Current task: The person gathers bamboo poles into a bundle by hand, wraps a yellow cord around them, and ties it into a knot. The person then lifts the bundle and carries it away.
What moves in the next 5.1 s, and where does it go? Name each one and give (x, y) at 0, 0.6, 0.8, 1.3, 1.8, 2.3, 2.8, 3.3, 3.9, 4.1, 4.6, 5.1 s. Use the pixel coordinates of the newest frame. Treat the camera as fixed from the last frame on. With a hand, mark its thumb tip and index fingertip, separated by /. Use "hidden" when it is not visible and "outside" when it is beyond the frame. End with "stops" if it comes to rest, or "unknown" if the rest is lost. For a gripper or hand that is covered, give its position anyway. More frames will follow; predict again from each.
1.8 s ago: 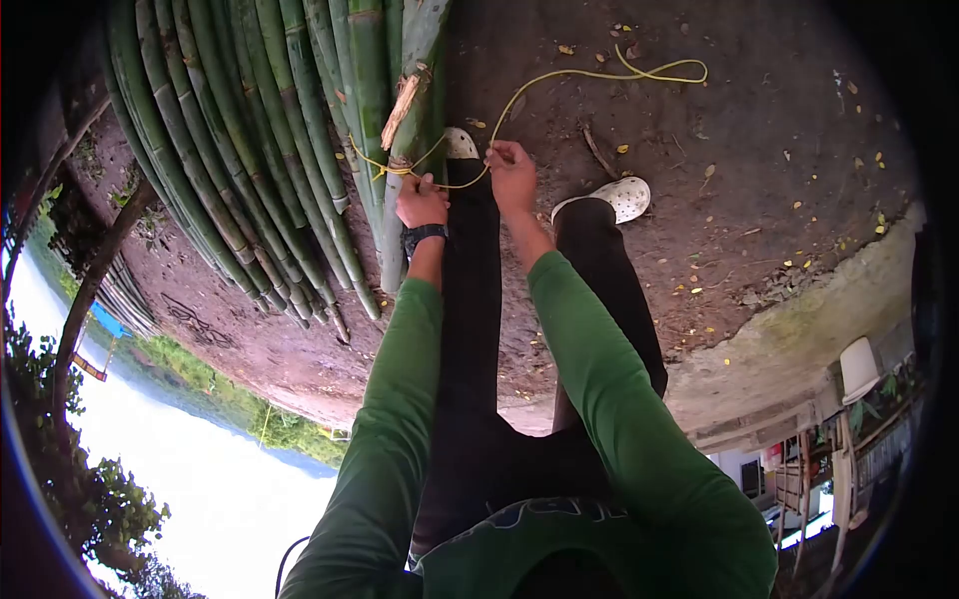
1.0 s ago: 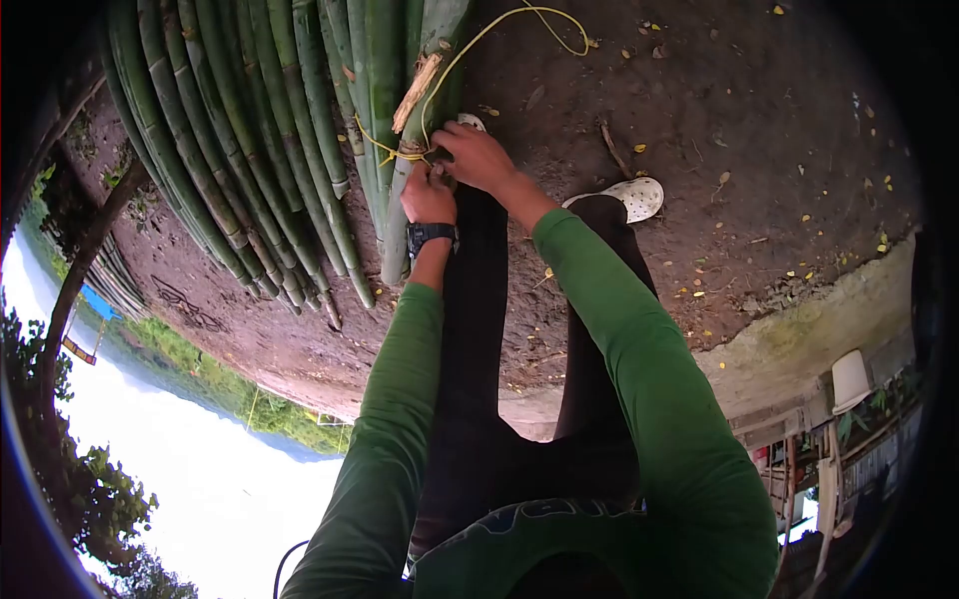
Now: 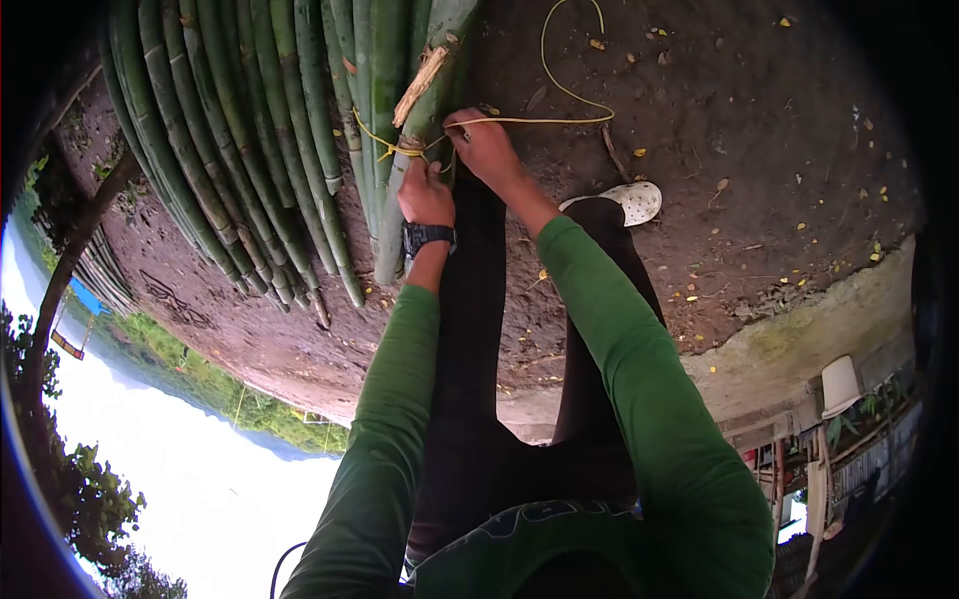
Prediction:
bundle of green bamboo poles: (390, 33) (389, 42) (389, 47) (391, 43) (391, 45) (386, 47) outside outside hidden hidden hidden hidden
yellow cord: (450, 126) (444, 144) (440, 144) (429, 135) (422, 139) (424, 143) (427, 154) (431, 149) (419, 145) (445, 93) stops
left hand: (434, 160)/(430, 169) (432, 158)/(430, 167) (436, 160)/(432, 166) (434, 159)/(434, 165) (431, 158)/(432, 166) (431, 160)/(430, 162) (442, 166)/(435, 150) (434, 152)/(446, 143) (392, 177)/(396, 182) (385, 199)/(392, 202) (486, 34)/(503, 49) unknown
right hand: (447, 126)/(447, 115) (439, 140)/(437, 132) (440, 139)/(439, 129) (438, 153)/(436, 139) (442, 149)/(447, 141) (445, 156)/(450, 150) (399, 248)/(414, 237) (420, 195)/(446, 200) (514, 172)/(526, 135) (802, 26)/(774, 22) unknown

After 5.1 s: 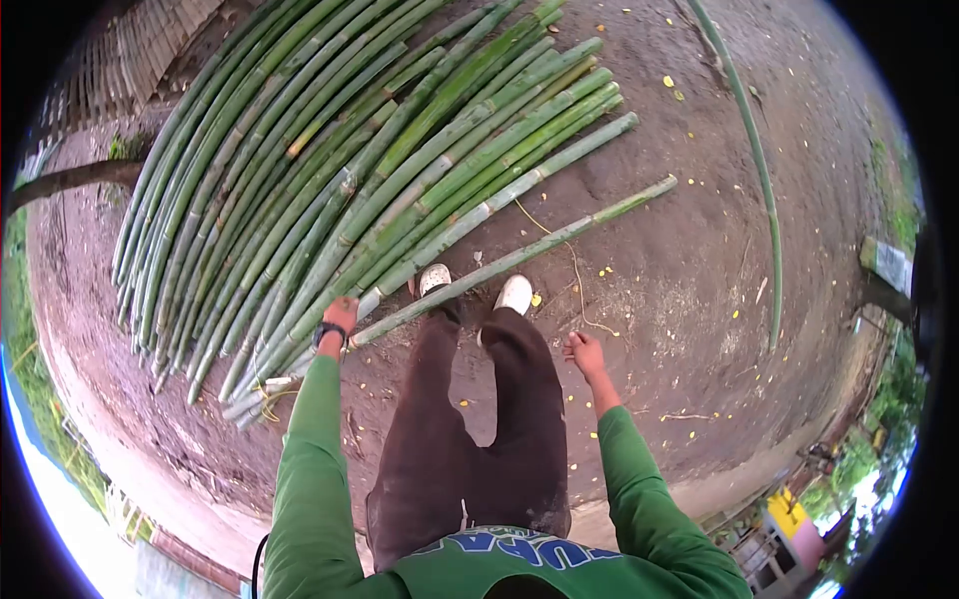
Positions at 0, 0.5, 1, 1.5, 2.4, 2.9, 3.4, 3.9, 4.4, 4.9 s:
bundle of green bamboo poles: (412, 202) (406, 220) (429, 194) (426, 188) (425, 227) (418, 233) (455, 213) (442, 226) (393, 255) (457, 197)
yellow cord: (572, 262) (572, 262) (572, 262) (572, 262) (572, 262) (572, 262) (506, 98) (515, 87) (448, 112) (420, 129)
left hand: (357, 296)/(348, 296) (408, 154)/(383, 153) (411, 164)/(389, 165) (390, 154)/(366, 144) (432, 185)/(408, 172) (425, 178)/(417, 176) (441, 169)/(436, 177) (438, 168)/(435, 178) (458, 148)/(449, 130) (442, 133)/(435, 132)
right hand: (568, 330)/(566, 332) (461, 123)/(460, 116) (427, 110)/(437, 100) (430, 116)/(449, 109) (437, 130)/(445, 123) (445, 134)/(463, 127) (466, 100)/(476, 96) (496, 74)/(498, 73) (436, 104)/(441, 105) (461, 140)/(458, 127)

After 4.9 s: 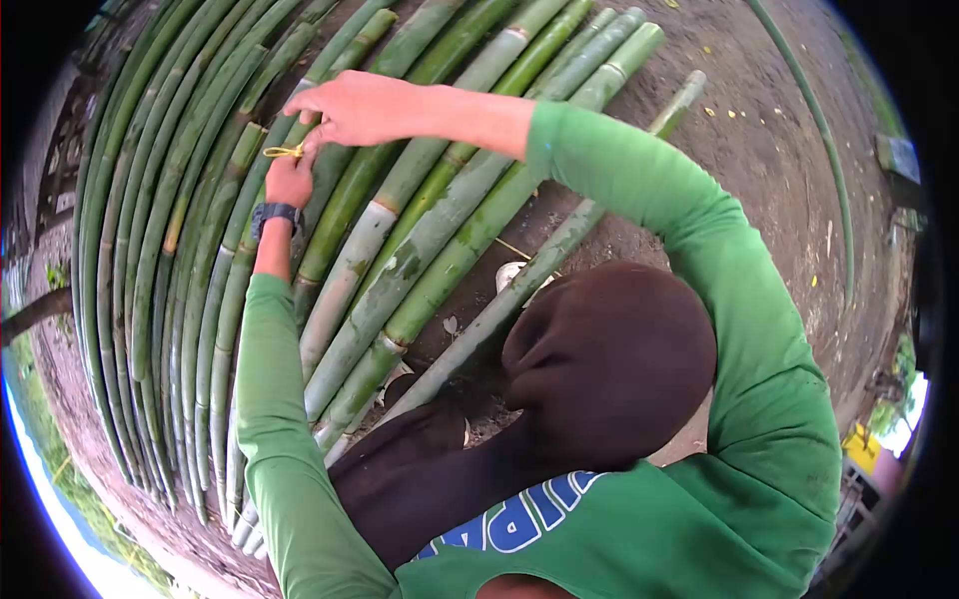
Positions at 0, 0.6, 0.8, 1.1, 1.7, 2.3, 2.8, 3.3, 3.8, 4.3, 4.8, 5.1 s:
bundle of green bamboo poles: (397, 262) (397, 262) (397, 262) (397, 262) (397, 262) (397, 262) (397, 262) (397, 262) (397, 262) (397, 262) (353, 277) (312, 303)
yellow cord: (285, 151) (506, 247) (496, 254) (511, 249) (489, 233) (504, 229) (483, 221) (485, 209) (429, 189) (427, 182) (416, 164) (446, 228)
left hand: (316, 142)/(312, 146) (308, 157)/(314, 146) (308, 158)/(313, 147) (311, 131)/(314, 127) (329, 117)/(333, 107) (359, 135)/(362, 114) (380, 149)/(381, 133) (357, 134)/(355, 124) (325, 124)/(329, 118) (342, 137)/(340, 132) (362, 165)/(364, 126) (575, 375)/(582, 367)
right hand: (309, 136)/(303, 114) (583, 315)/(584, 294) (588, 319)/(584, 301) (643, 268)/(629, 272) (412, 135)/(423, 133) (430, 141)/(430, 149) (398, 135)/(400, 137) (377, 102)/(385, 102) (337, 113)/(347, 113) (332, 115)/(338, 113) (341, 96)/(337, 118) (677, 338)/(654, 372)

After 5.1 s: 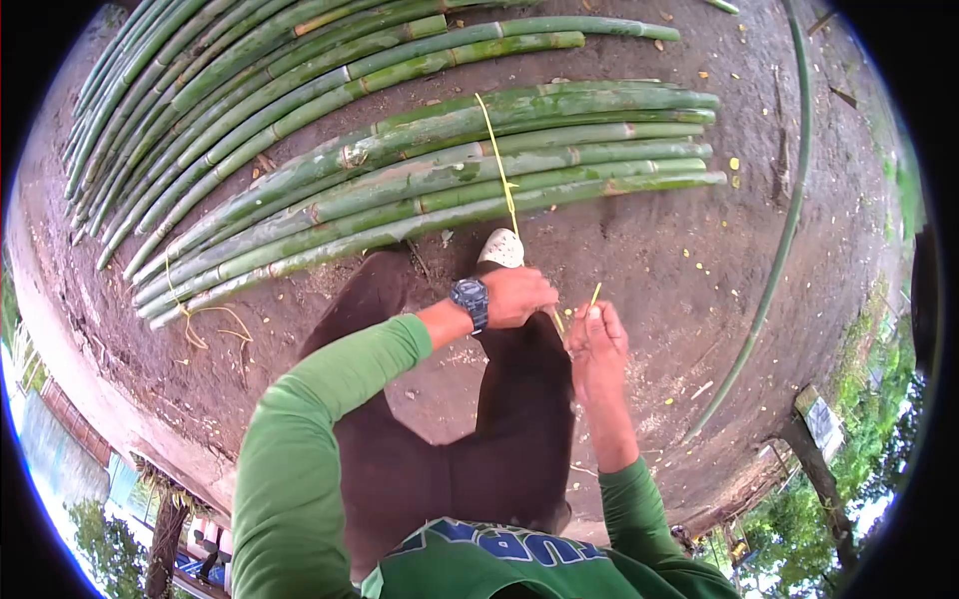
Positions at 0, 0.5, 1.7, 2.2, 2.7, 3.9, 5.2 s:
bundle of green bamboo poles: (427, 177) (405, 193) (410, 193) (414, 181) (406, 191) (398, 183) (388, 182)
yellow cord: (509, 195) (530, 255) (521, 239) (489, 234) (483, 234) (479, 224) (476, 218)
left hand: (539, 302)/(543, 301) (573, 377)/(594, 379) (499, 416)/(505, 414) (483, 228)/(472, 230) (476, 221)/(474, 223) stops
right hand: (595, 298)/(585, 303) (693, 419)/(668, 432) (475, 273)/(465, 267) (486, 271)/(473, 267) (487, 282)/(479, 277) (495, 231)/(499, 226) (473, 232)/(484, 226)

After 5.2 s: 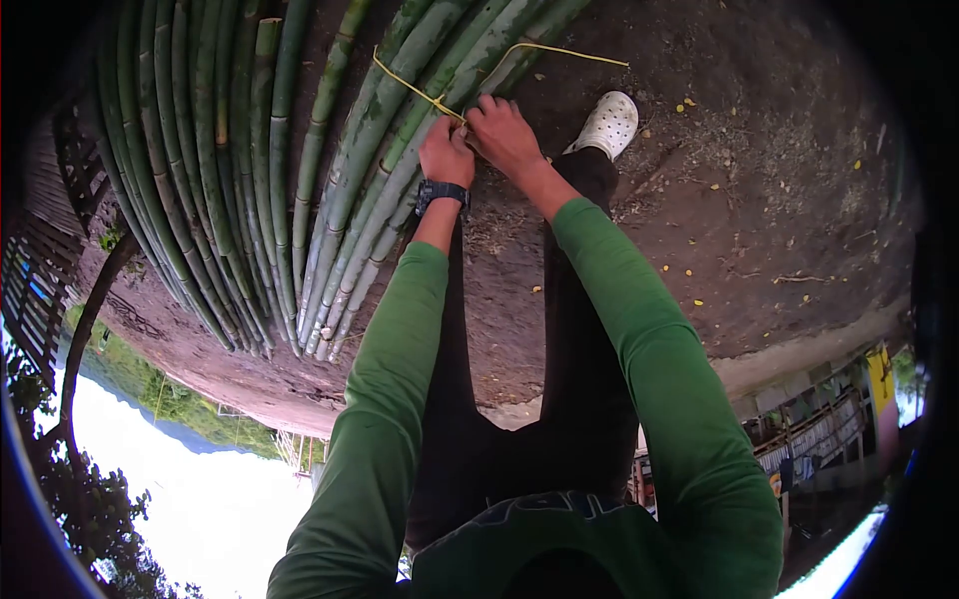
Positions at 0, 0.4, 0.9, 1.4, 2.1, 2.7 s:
bundle of green bamboo poles: (382, 150) (380, 150) (374, 145) (400, 137) (405, 158) (325, 442)
left hand: (461, 123)/(459, 120) (458, 124)/(456, 121) (459, 131)/(454, 129) (383, 151)/(338, 108) (391, 175)/(355, 136) (366, 537)/(264, 511)
right hand: (472, 128)/(477, 112) (479, 138)/(486, 132) (457, 152)/(468, 159) (501, 113)/(476, 118) (489, 106)/(467, 108) (466, 430)/(415, 386)

